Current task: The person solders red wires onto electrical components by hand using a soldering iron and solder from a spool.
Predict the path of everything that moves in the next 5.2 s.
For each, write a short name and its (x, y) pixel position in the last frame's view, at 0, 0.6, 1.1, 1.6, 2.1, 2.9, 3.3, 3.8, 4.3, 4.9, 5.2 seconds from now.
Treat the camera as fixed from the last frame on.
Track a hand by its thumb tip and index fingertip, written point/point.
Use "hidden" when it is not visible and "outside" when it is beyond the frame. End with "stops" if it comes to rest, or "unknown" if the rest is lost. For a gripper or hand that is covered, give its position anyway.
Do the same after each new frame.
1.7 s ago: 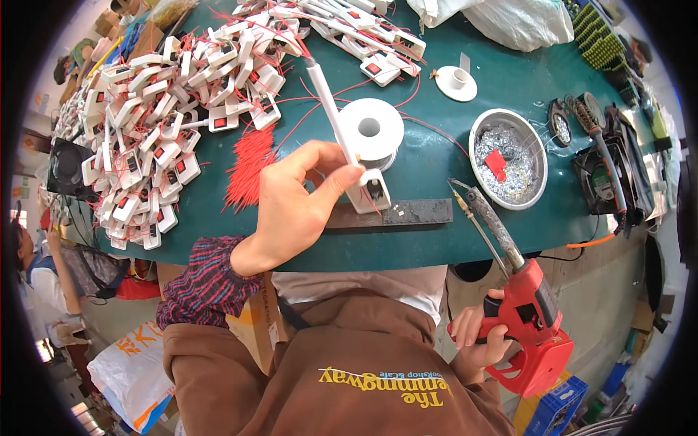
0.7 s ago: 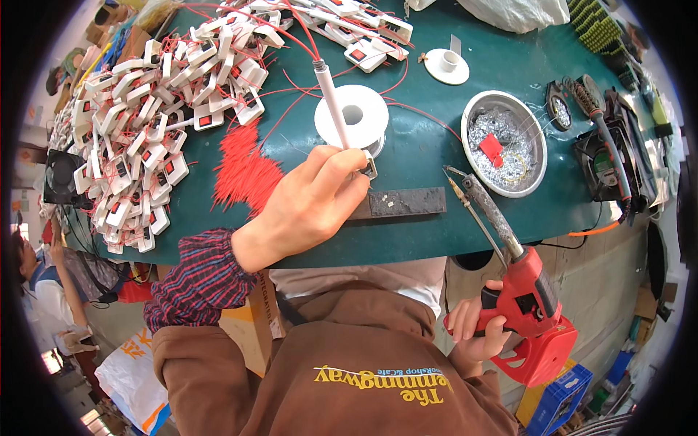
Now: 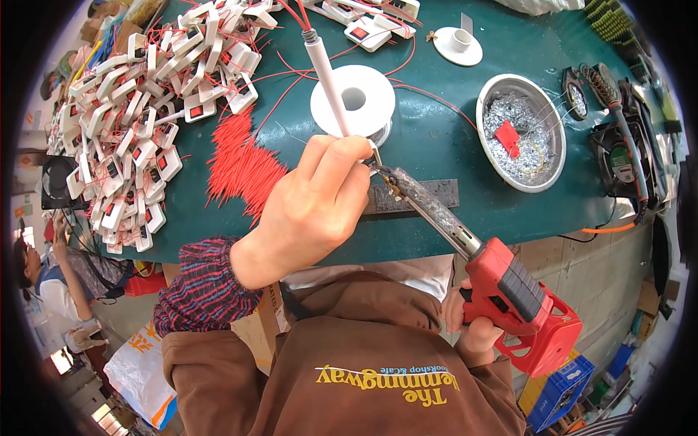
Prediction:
red soldering gun: (491, 267) (502, 276) (499, 267) (525, 268) (527, 269) (505, 281) (494, 288) (515, 279) (533, 265) (534, 264) (538, 271)
white switch housing with tube and red leads: (338, 112) (344, 111) (351, 112) (345, 118) (345, 118) (375, 110) (376, 112) (382, 114) (335, 71) hidden hidden
short red wire: hidden hidden hidden hidden (276, 152) (361, 177) (359, 177) (364, 177) hidden hidden hidden
left hand: (348, 181)/(352, 169) (346, 179)/(361, 168) (348, 184)/(361, 166) (245, 159)/(238, 155) (255, 162)/(255, 158) (349, 195)/(347, 189) (350, 197)/(347, 191) (354, 201)/(352, 194) (355, 186)/(343, 134) (326, 6)/outside (333, 3)/outside
right hand: (487, 331)/(467, 273) (471, 336)/(472, 277) (477, 326)/(468, 268) (513, 318)/(491, 267) (513, 319)/(490, 271) (478, 344)/(477, 294) (470, 343)/(468, 298) (485, 337)/(485, 280) (520, 315)/(502, 264) (522, 310)/(505, 268) (525, 314)/(509, 274)

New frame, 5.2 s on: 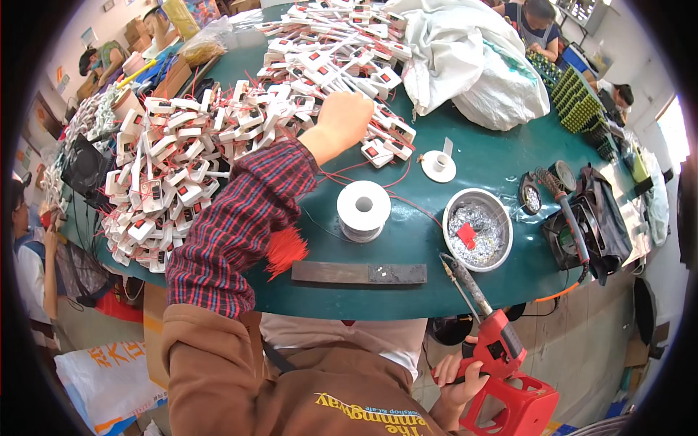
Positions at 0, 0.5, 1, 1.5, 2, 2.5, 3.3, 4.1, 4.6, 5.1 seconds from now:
red soldering gun: (494, 330) (498, 330) (512, 326) (517, 330) (507, 334) (516, 333) (495, 289) (462, 197) (451, 193) (453, 197)
white switch housing with tube and red leads: hidden hidden (386, 136) (405, 196) (359, 226) (379, 211) (389, 212) (381, 216) (381, 204) (383, 202)
left hand: (357, 119)/(359, 113) (350, 125)/(356, 114) (381, 119)/(380, 117) (388, 137)/(394, 128) (352, 203)/(362, 196) (362, 250)/(349, 239) (368, 254)/(356, 245) (351, 259)/(342, 255) (335, 264)/(332, 257) (346, 255)/(346, 246)
right hand: (485, 363)/(470, 337) (484, 362)/(472, 335) (493, 356)/(478, 344) (500, 352)/(482, 341) (493, 360)/(484, 334) (498, 361)/(483, 344) (460, 261)/(449, 234) (441, 237)/(419, 191) (426, 224)/(416, 188) (427, 228)/(415, 193)

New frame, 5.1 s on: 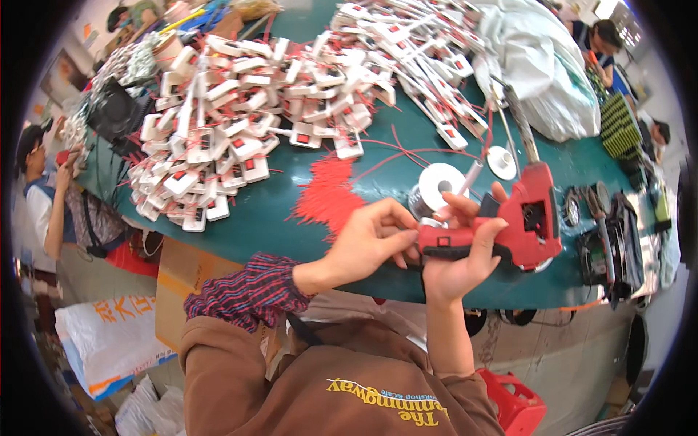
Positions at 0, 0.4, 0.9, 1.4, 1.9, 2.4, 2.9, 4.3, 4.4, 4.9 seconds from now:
red soldering gun: (531, 198) (533, 195) (535, 198) (530, 199) (567, 238) (520, 249) (537, 313) (500, 321) (506, 319) (517, 309)
white switch housing with tube and red leads: (464, 189) (460, 194) (460, 199) (447, 209) (443, 198) (441, 199) (438, 204) (438, 200) stops
left hand: (415, 235)/(414, 226) (421, 237)/(420, 233) (419, 248)/(419, 241) (413, 243)/(421, 236) (415, 238)/(424, 232) (414, 240)/(421, 234) (420, 235)/(426, 229) stops
right hand: (508, 223)/(493, 187) (522, 231)/(498, 186) (525, 233)/(499, 188) (518, 233)/(496, 189) (554, 276)/(534, 225) (510, 280)/(488, 236) (520, 350)/(505, 299) (480, 359)/(475, 324) (485, 359)/(482, 323) (506, 346)/(490, 311)

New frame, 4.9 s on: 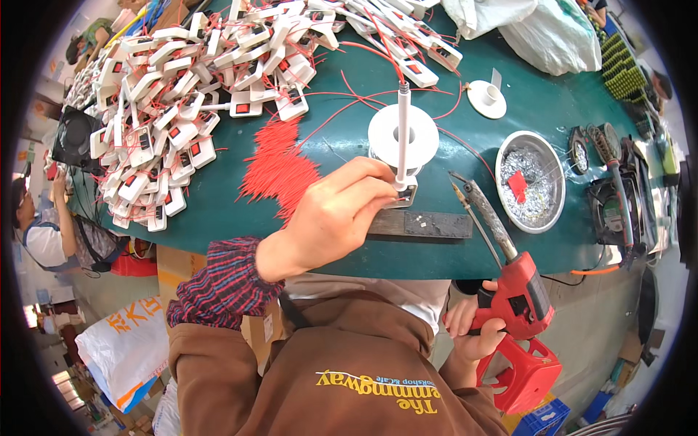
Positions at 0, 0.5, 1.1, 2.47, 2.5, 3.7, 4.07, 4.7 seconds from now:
red soldering gun: (518, 278) (520, 269) (524, 272) (507, 317) (504, 317) (497, 312) (511, 311) (529, 295)
white switch housing with tube and red leads: (402, 150) (406, 152) (406, 152) (407, 147) (406, 148) (409, 147) (410, 147) (326, 67)
left hand: (386, 198)/(391, 191) (332, 176)/(330, 165) (277, 162)/(273, 159) (375, 218)/(379, 212) (375, 218)/(379, 212) (380, 218)/(382, 208) (378, 218)/(382, 212) (351, 134)/(340, 118)
right hand: (504, 325)/(486, 279) (508, 310)/(490, 270) (505, 307)/(499, 269) (498, 369)/(483, 322) (496, 370)/(482, 323) (472, 363)/(466, 322) (494, 354)/(491, 310) (517, 338)/(499, 292)

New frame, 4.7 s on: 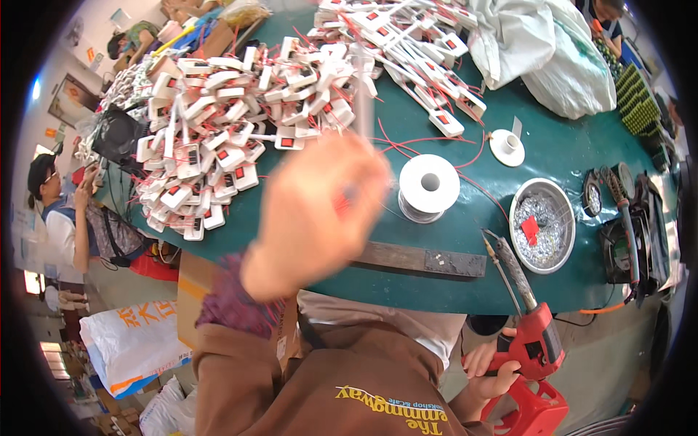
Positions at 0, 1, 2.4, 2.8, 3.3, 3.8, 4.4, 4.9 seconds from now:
red soldering gun: (534, 327) (540, 334) (517, 323) (523, 328) (535, 333) (556, 335) (550, 260) (527, 236)
white switch housing with tube and red leads: hidden (446, 90) (368, 109) (393, 166) (435, 191) (446, 196) (423, 183) (425, 191)
left hand: (382, 180)/(374, 165) (434, 125)/(460, 122) (347, 116)/(354, 101) (370, 236)/(372, 184) (404, 235)/(407, 226) (399, 232)/(403, 227) (401, 235)/(399, 239) (397, 235)/(406, 229)
right hand: (521, 367)/(507, 324) (522, 369)/(518, 333) (492, 353)/(496, 325) (498, 356)/(498, 326) (515, 363)/(510, 331) (525, 360)/(529, 320) (534, 296)/(520, 244) (513, 267)/(495, 222)

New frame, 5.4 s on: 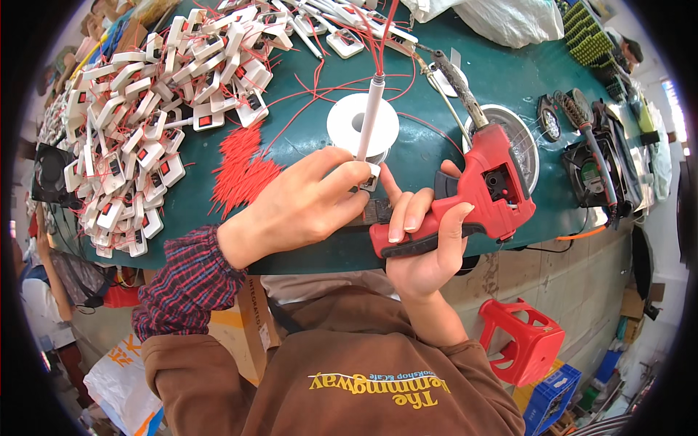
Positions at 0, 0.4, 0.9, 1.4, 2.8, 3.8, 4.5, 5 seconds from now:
red soldering gun: (491, 169) (487, 168) (485, 166) (482, 165) (480, 279) (476, 275) (502, 271) (507, 265)
left hand: (347, 203)/(364, 194) (356, 211)/(353, 203) (354, 198)/(356, 195) (352, 198)/(352, 196) (342, 195)/(350, 186) (346, 194)/(351, 187) (347, 196)/(350, 188) (243, 183)/(236, 180)
right hand: (474, 208)/(447, 162) (470, 209)/(445, 162) (466, 205)/(445, 160) (463, 205)/(441, 160) (464, 336)/(458, 290) (460, 329)/(446, 289) (490, 320)/(465, 271) (494, 310)/(474, 268)

